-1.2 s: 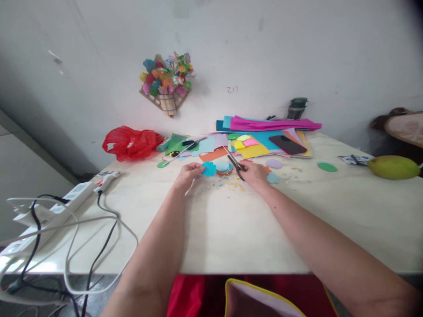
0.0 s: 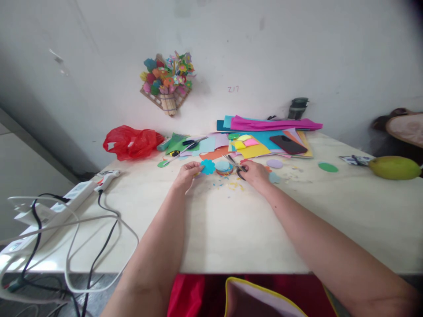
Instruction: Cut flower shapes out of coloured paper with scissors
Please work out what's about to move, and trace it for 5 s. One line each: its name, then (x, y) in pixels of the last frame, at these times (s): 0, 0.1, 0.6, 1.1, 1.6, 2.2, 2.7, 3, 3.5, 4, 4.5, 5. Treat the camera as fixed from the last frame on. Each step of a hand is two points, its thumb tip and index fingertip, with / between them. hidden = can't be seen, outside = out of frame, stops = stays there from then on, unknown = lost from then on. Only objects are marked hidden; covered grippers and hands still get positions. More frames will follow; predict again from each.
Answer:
turquoise paper flower: (208, 167) (208, 167) (208, 167) (212, 165) (218, 165) (219, 165) (219, 165) (219, 166) (218, 167) (220, 166) (217, 168) (218, 170)
left hand: (204, 167)/(201, 168) (204, 167)/(201, 168) (204, 167)/(201, 167) (207, 166)/(205, 166) (213, 167)/(212, 167) (215, 170)/(212, 172) (216, 170)/(212, 172) (215, 170)/(212, 172) (209, 164)/(211, 168) (213, 170)/(212, 169) (214, 167)/(212, 171) (215, 171)/(211, 171)
right hand: (239, 172)/(241, 166) (239, 172)/(241, 166) (239, 171)/(241, 166) (224, 169)/(223, 169) (217, 171)/(220, 174) (218, 171)/(222, 175) (218, 171)/(222, 175) (218, 171)/(223, 176) (219, 172)/(223, 176) (222, 170)/(221, 171) (224, 174)/(217, 166) (225, 166)/(222, 166)

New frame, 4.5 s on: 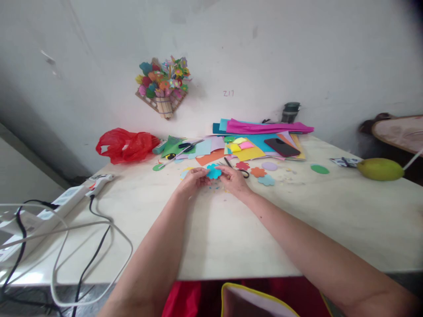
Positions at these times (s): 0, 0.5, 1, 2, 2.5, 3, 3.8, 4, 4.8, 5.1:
turquoise paper flower: (213, 171) (214, 173) (215, 172) (214, 172) (214, 170) (200, 161) (218, 169) (220, 171) (207, 167) (197, 164)
black-handled scissors: (240, 171) (240, 171) (240, 171) (240, 171) (240, 171) (232, 172) hidden hidden (226, 167) (226, 167)
left hand: (210, 170)/(209, 174) (212, 174)/(208, 174) (203, 163)/(207, 171) (210, 172)/(207, 173) (213, 174)/(213, 174) (203, 165)/(201, 164) (213, 172)/(215, 167) (216, 170)/(213, 161) (206, 168)/(201, 170) (199, 167)/(194, 167)
right hand: (220, 177)/(213, 169) (221, 169)/(218, 169) (218, 172)/(221, 176) (220, 172)/(220, 175) (219, 172)/(219, 174) (235, 170)/(233, 167) (222, 169)/(223, 171) (221, 171)/(227, 174) (225, 171)/(225, 173) (229, 172)/(226, 173)

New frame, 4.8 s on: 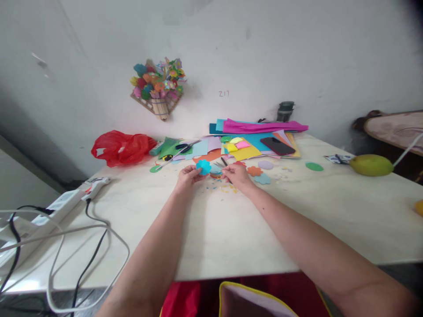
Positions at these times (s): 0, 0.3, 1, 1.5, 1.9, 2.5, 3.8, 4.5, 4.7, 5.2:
turquoise paper flower: (204, 167) (193, 165) (182, 164) (182, 164) (188, 167) (203, 170) (206, 172) (206, 169) (211, 170) (210, 172)
black-handled scissors: (221, 166) (221, 166) (221, 166) (221, 166) (227, 172) (230, 167) hidden hidden (242, 171) (242, 171)
pale blue paper circle: (215, 167) (215, 167) (215, 167) (215, 167) (215, 167) (215, 167) (215, 164) (216, 157) (215, 165) (212, 172)
left hand: (203, 169)/(198, 170) (195, 168)/(190, 168) (186, 168)/(181, 164) (185, 166)/(182, 165) (190, 167)/(186, 168) (202, 170)/(201, 170) (204, 173)/(202, 173) (203, 171)/(202, 172) (205, 172)/(206, 172) (208, 172)/(205, 173)
right hand: (221, 171)/(221, 173) (225, 172)/(223, 173) (227, 173)/(224, 173) (228, 172)/(227, 172) (234, 173)/(234, 168) (236, 172)/(234, 167) (214, 170)/(216, 159) (220, 155)/(219, 158) (218, 163)/(216, 168) (216, 167)/(213, 171)

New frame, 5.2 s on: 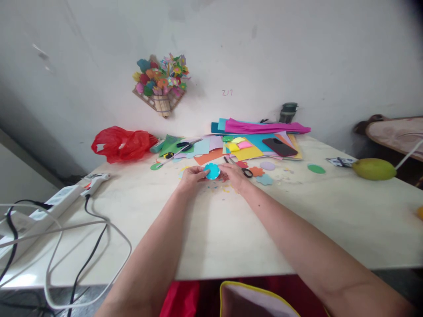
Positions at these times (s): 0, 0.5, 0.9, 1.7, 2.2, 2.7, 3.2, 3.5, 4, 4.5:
left hand: (210, 172)/(207, 173) (214, 171)/(209, 161) (203, 161)/(208, 169) (213, 172)/(209, 175) (212, 172)/(209, 177) (212, 172)/(209, 177) (212, 172)/(208, 176) (213, 173)/(208, 177) (214, 175)/(209, 178) (214, 174)/(213, 177)
right hand: (218, 166)/(215, 170) (212, 167)/(219, 172) (214, 167)/(221, 172) (212, 168)/(220, 173) (211, 169)/(220, 174) (211, 169)/(220, 174) (219, 159)/(218, 172) (217, 163)/(219, 172) (213, 173)/(220, 176) (211, 170)/(218, 175)

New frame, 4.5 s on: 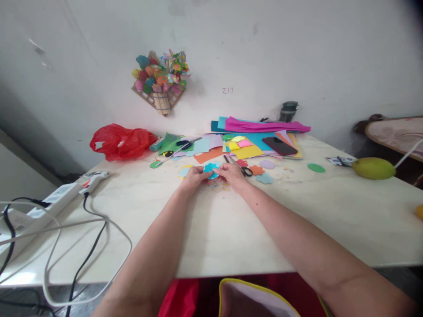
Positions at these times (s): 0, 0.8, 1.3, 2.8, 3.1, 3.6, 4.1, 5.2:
turquoise paper flower: (211, 170) (210, 170) (204, 167) (196, 162) stops
black-handled scissors: (245, 170) (245, 170) (233, 161) (219, 174) stops
pale blue paper circle: (212, 172) (212, 171) (205, 168) (198, 162) stops
left hand: (214, 173)/(213, 175) (214, 171)/(213, 174) (209, 165)/(208, 168) (201, 160)/(200, 163) stops
right hand: (211, 169)/(218, 173) (216, 165)/(218, 171) (234, 169)/(234, 166) (211, 172)/(215, 175) (209, 173)/(214, 177) stops

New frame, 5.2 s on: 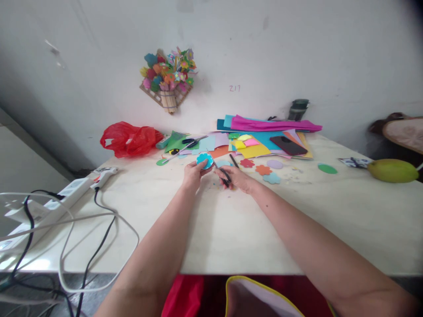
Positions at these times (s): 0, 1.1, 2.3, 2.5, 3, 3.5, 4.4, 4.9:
right hand: (214, 171)/(219, 177) (213, 173)/(219, 177) (215, 177)/(221, 178) (216, 177)/(222, 178) (218, 178)/(223, 179) stops

